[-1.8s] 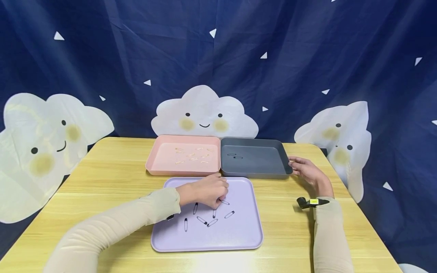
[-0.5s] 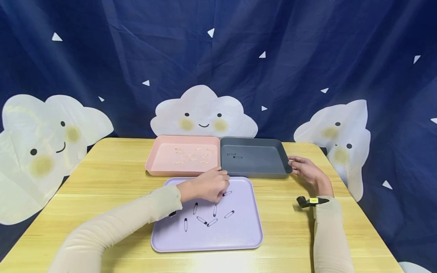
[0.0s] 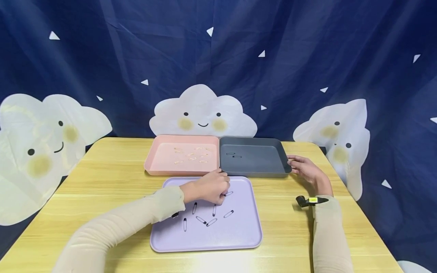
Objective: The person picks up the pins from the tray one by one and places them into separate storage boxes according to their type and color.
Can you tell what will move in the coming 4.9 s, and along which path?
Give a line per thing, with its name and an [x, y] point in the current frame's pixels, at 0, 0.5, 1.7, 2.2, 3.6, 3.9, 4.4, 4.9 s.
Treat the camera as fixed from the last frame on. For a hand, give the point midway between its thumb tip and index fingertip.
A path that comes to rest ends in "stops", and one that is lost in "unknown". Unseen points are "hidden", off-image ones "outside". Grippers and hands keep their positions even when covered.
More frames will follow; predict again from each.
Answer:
left hand: [219, 198] [221, 198] [222, 198] [226, 189] [237, 153] [238, 155] [236, 158] [237, 160]

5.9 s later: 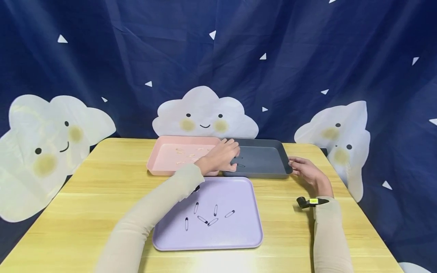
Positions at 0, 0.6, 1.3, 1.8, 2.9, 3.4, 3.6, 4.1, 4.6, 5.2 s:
black safety pin: [229, 214] [229, 214] [229, 214] [230, 211] [232, 208] stops
left hand: [235, 161] [234, 182] [229, 213] [227, 213] [229, 209] stops

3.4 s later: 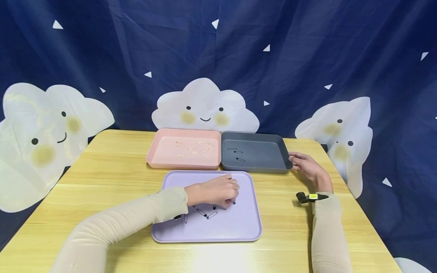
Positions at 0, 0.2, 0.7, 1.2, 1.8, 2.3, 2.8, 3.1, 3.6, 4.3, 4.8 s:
black safety pin: [231, 202] [231, 202] [232, 201] [233, 201] [232, 200] [233, 200] [234, 193] [235, 179] [235, 157] [235, 150] [235, 151]
left hand: [228, 203] [228, 203] [228, 203] [228, 203] [227, 201] [227, 201] [228, 194] [229, 180] [230, 157] [230, 148] [229, 152]

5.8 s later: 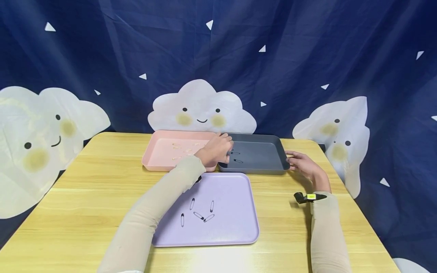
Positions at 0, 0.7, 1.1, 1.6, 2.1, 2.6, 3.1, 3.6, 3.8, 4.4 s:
black safety pin: [212, 206] [212, 206] [212, 206] [212, 206] [212, 206] [214, 208] [217, 208] [219, 208] [220, 207] [222, 205]
left hand: [227, 155] [225, 159] [224, 171] [217, 189] [210, 200] [211, 207] [214, 209] [216, 208] stops

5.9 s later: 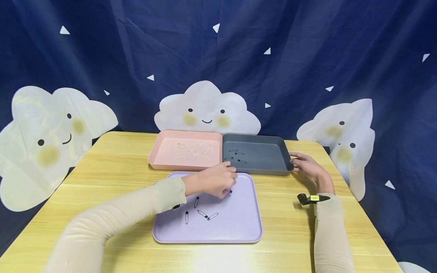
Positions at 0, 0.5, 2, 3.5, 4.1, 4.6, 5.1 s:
black safety pin: [228, 190] [234, 176] [257, 150] [258, 155] [256, 159] stops
left hand: [226, 190] [230, 175] [253, 149] [254, 153] [256, 153] [253, 154] [248, 155]

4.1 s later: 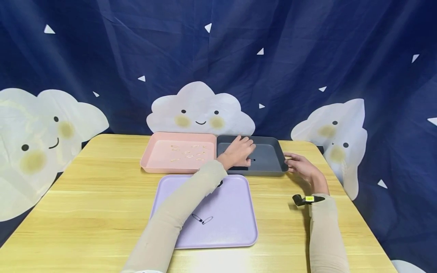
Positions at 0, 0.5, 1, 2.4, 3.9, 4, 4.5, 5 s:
left hand: [250, 154] [247, 155] [242, 156] [198, 186] [191, 205] stops

